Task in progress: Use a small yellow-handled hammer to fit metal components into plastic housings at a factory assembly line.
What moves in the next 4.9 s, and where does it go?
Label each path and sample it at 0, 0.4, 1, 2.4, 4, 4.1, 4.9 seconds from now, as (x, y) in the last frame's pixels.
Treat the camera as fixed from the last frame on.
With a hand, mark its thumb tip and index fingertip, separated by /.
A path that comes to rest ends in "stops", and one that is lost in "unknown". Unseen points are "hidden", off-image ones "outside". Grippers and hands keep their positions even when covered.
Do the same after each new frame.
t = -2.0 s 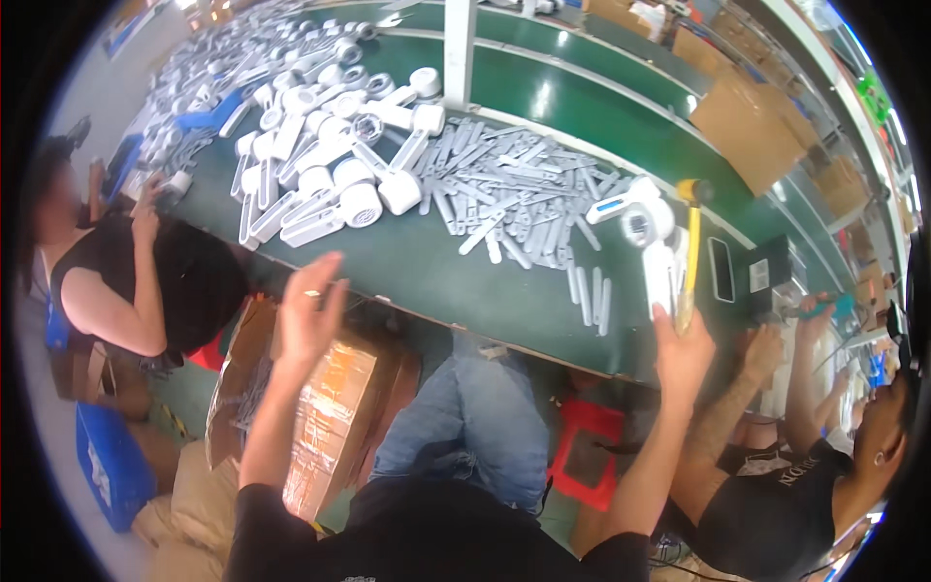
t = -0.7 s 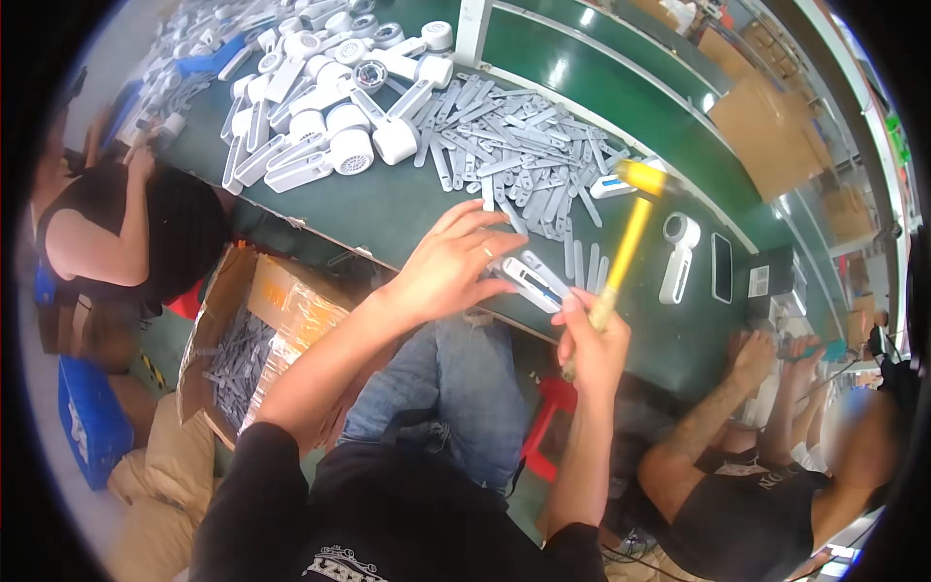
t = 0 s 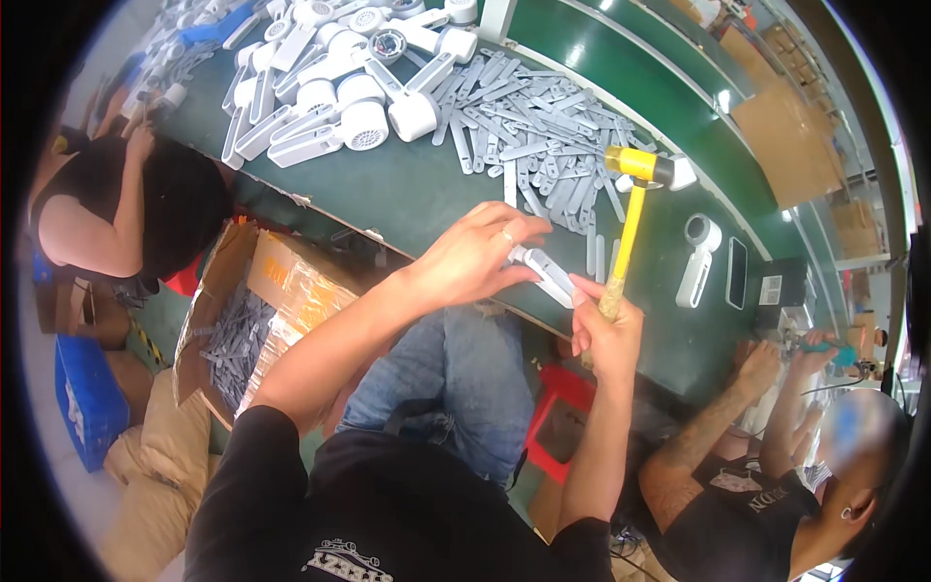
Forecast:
yellow-handled hammer: (630, 228) (617, 248) (636, 326) (606, 307) (706, 270) (706, 265) (558, 240)
white plastic fan housing: (527, 260) (537, 270) (546, 274) (526, 240) (241, 89) (241, 87) hidden
white plastic fan housing: (698, 258) (698, 258) (698, 258) (698, 258) (698, 258) (698, 258) (512, 273)
grey flat cover strip: (548, 272) (555, 281) (563, 285) (497, 236) hidden hidden hidden
left hand: (529, 276)/(546, 232) (530, 279)/(539, 270) (527, 272)/(554, 273) (475, 251)/(490, 234) (233, 116)/(230, 107) (239, 122)/(235, 109) (436, 153)/(437, 137)
right hand: (576, 293)/(570, 278) (578, 286)/(572, 280) (613, 391)/(629, 357) (563, 395)/(585, 349) (657, 291)/(671, 307) (660, 280)/(670, 301) (547, 314)/(558, 285)

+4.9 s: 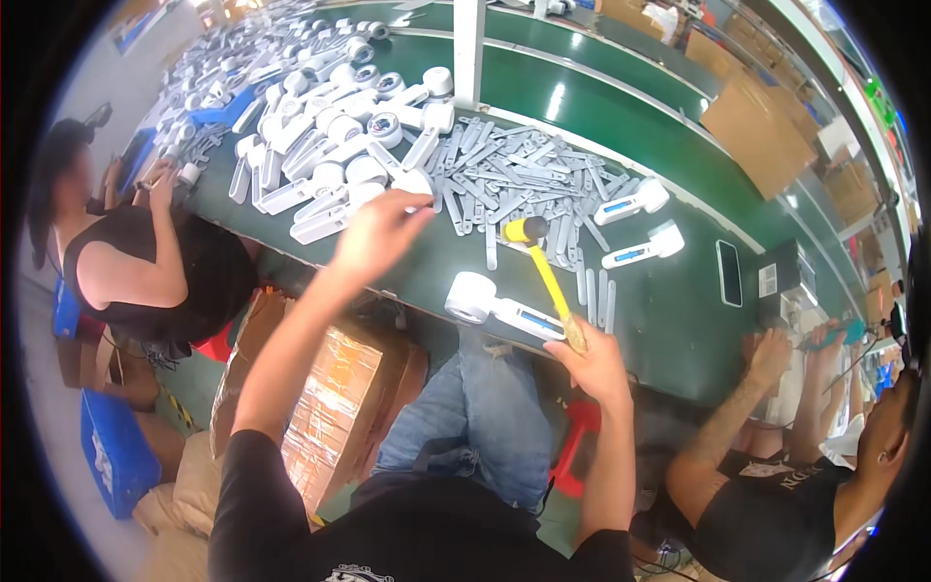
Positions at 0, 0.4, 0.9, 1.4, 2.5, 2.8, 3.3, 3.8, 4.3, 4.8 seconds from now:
yellow-handled hammer: (547, 276) (607, 265) (609, 269) (597, 265) (624, 338) (625, 349) (605, 270) (617, 356) (590, 363) (610, 356)
white plastic fan housing: (502, 308) (492, 307) (492, 307) (506, 312) (522, 313) (527, 313) (527, 312) (520, 311) (522, 309) (517, 295)
grey flat cover strip: hidden hidden (524, 316) (527, 317) (540, 317) (542, 318) (545, 317) (540, 317) (541, 314) (505, 320)
left hand: (429, 217)/(428, 203) (475, 231)/(459, 233) (529, 333)/(536, 309) (508, 323)/(515, 286) (510, 320)/(531, 311) (514, 319)/(534, 309) (519, 317)/(533, 305) (519, 320)/(534, 305) (521, 319)/(536, 305) (513, 306)/(535, 301)
right hand: (547, 344)/(555, 317) (565, 334)/(573, 303) (556, 339)/(552, 326) (561, 327)/(559, 328) (606, 402)/(622, 368) (580, 417)/(605, 385) (556, 329)/(571, 316) (607, 424)/(618, 386) (592, 426)/(602, 391) (605, 422)/(614, 386)

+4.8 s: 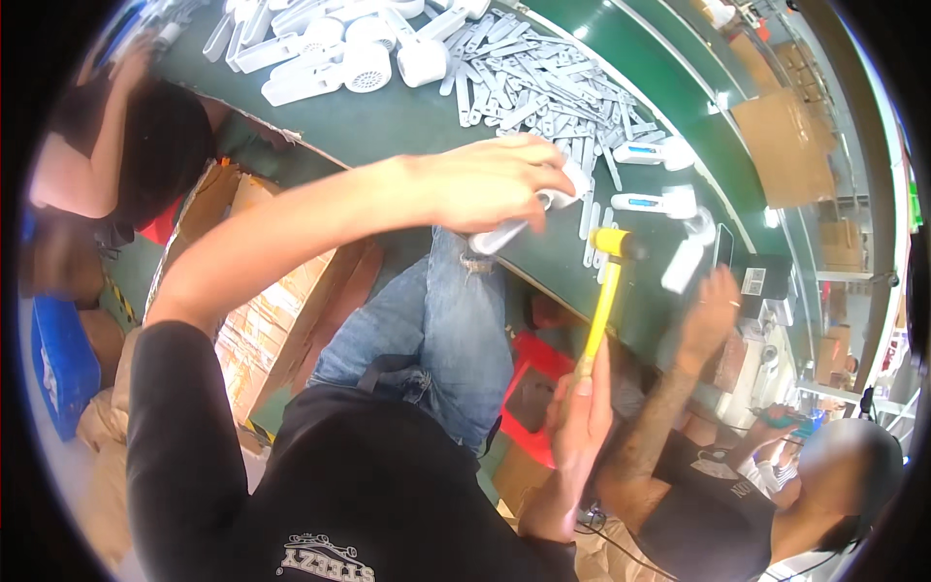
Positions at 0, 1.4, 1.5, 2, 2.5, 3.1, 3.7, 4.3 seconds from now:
yellow-handled hammer: (604, 306) (604, 259) (559, 252) (601, 282) (625, 285) (643, 304) (742, 300) (583, 203)
white plastic fan housing: (532, 208) (539, 197) (535, 197) (536, 198) (429, 179) (195, 62) (231, 22) hidden
white plastic fan housing: (689, 250) (689, 250) (689, 250) (689, 250) (689, 250) (689, 250) (757, 268) (556, 212)
grey flat cover strip: (502, 234) (514, 202) (513, 201) (508, 205) (414, 198) hidden hidden hidden
left hand: (515, 221)/(540, 222) (488, 227)/(505, 205) (485, 227)/(503, 203) (489, 230)/(506, 199) (398, 229)/(398, 204) (188, 79)/(181, 76) (241, 119)/(237, 92) (452, 132)/(452, 110)
right hand: (584, 376)/(598, 338) (565, 338)/(599, 297) (547, 324)/(567, 282) (544, 370)/(578, 324) (586, 350)/(615, 312) (595, 346)/(619, 329) (689, 309)/(690, 311) (538, 264)/(558, 228)

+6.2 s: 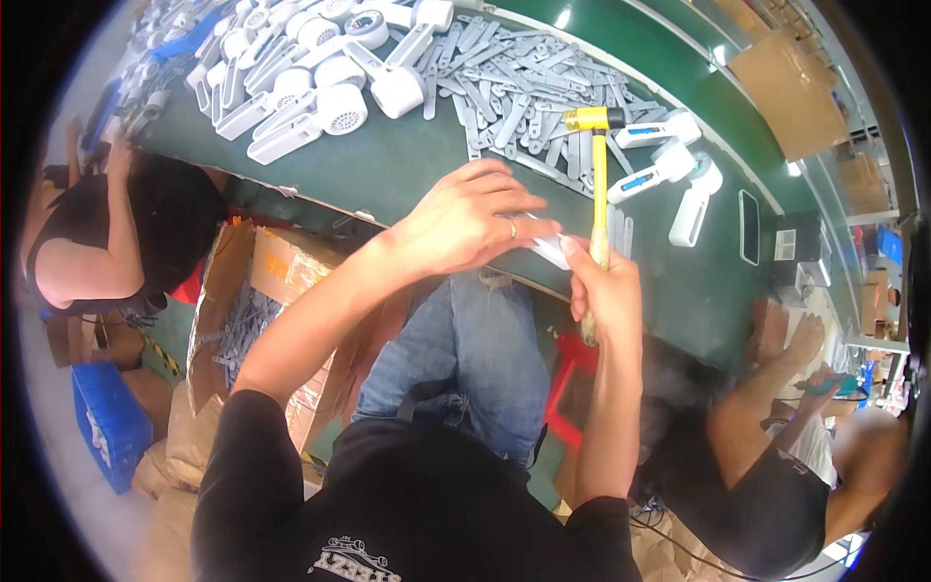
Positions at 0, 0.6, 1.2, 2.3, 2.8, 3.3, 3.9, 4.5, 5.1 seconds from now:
yellow-handled hammer: (599, 196) (630, 316) (653, 318) (590, 280) (653, 293) (547, 275) (631, 263) (719, 209) (754, 310)
white plastic fan housing: (528, 233) (541, 240) (543, 250) (549, 220) (553, 218) (548, 212) (329, 173) (274, 31) (270, 30)
white plastic fan housing: (695, 201) (695, 201) (695, 201) (695, 201) (695, 201) (695, 201) (695, 201) (711, 206) (721, 279)
grey flat cover strip: (547, 246) (559, 248) (558, 270) (529, 221) (531, 221) (511, 221) (327, 197) hidden hidden
left hand: (524, 239)/(538, 227) (526, 240)/(550, 236) (532, 251)/(558, 244) (502, 242)/(520, 222) (504, 244)/(521, 222) (502, 241)/(499, 170) (310, 226)/(302, 204) (261, 81)/(252, 60) (560, 276)/(597, 245)
right hand: (563, 246)/(558, 251) (606, 388)/(624, 345) (619, 391)/(635, 350) (593, 359)/(615, 315) (595, 373)/(631, 325) (556, 359)/(577, 309) (615, 338)/(630, 298) (682, 236)/(691, 253) (710, 321)/(718, 319)

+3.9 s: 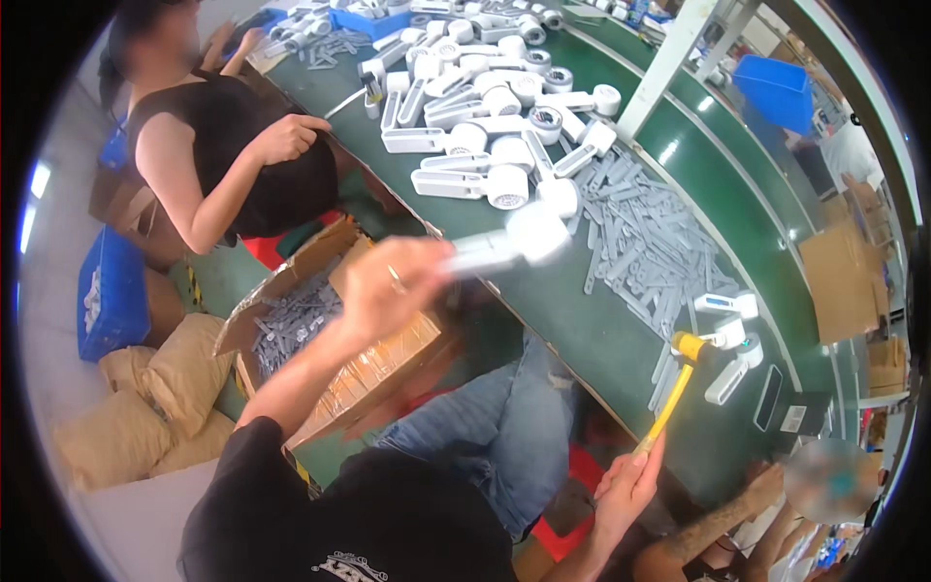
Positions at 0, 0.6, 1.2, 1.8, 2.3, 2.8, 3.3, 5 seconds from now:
yellow-handled hammer: (671, 399) (749, 373) (749, 463) (729, 464) (689, 454) (695, 460) (690, 401) (734, 416)
white plastic fan housing: (505, 244) (467, 76) stops
white plastic fan housing: (733, 370) (745, 370) (733, 429) (714, 461) (656, 449) (632, 436) (586, 369) (587, 321)
left hand: (447, 269)/(452, 249) (435, 112)/(435, 87) (619, 392)/(656, 377) (676, 448)/(706, 442) (624, 440)/(656, 430) (638, 456)/(665, 422) (640, 412)/(646, 383) (617, 252)/(623, 246)
right hand: (638, 454)/(659, 426) (712, 388)/(714, 404) (710, 464)/(717, 464) (683, 470)/(706, 459) (640, 454)/(671, 432) (636, 451)/(653, 434) (620, 403)/(630, 388) (693, 411)/(691, 401)

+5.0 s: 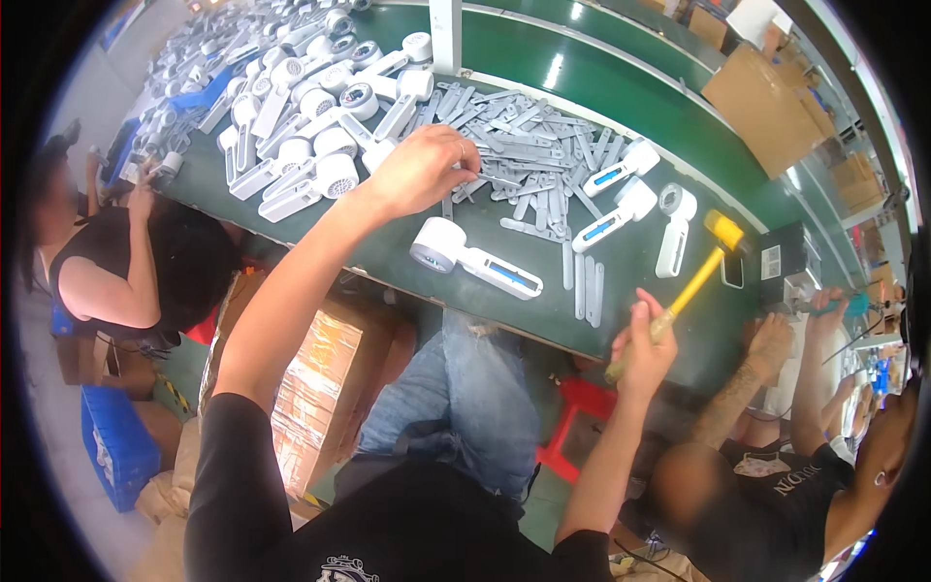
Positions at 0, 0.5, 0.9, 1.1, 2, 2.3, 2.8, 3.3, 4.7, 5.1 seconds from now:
yellow-handled hammer: (691, 288) (561, 239) (566, 250) (548, 253) (566, 226) (567, 257) (589, 289) (578, 339) (556, 316) (577, 318)
white plastic fan housing: (473, 260) (477, 262) (475, 268) (474, 262) (489, 272) (493, 271) (493, 271) (497, 267) (512, 268) (511, 270)
grey flat cover strip: hidden (510, 209) (510, 212) (508, 202) (506, 276) (508, 277) (510, 281) (515, 277) (485, 266) (482, 268)
left hand: (470, 179)/(473, 171) (490, 200)/(496, 194) (491, 202)/(497, 196) (483, 193)/(490, 184) (478, 276)/(483, 255) (477, 279)/(482, 264) (485, 281)/(506, 276) (496, 280)/(513, 271) (454, 291)/(472, 271) (454, 285)/(468, 263)
right hand: (639, 301)/(636, 291) (525, 295)/(539, 272) (524, 302)/(537, 283) (526, 301)/(541, 283) (532, 282)/(534, 275) (533, 279)/(526, 278) (578, 332)/(579, 307) (571, 401)/(587, 360) (548, 393)/(569, 348) (547, 400)/(566, 355)

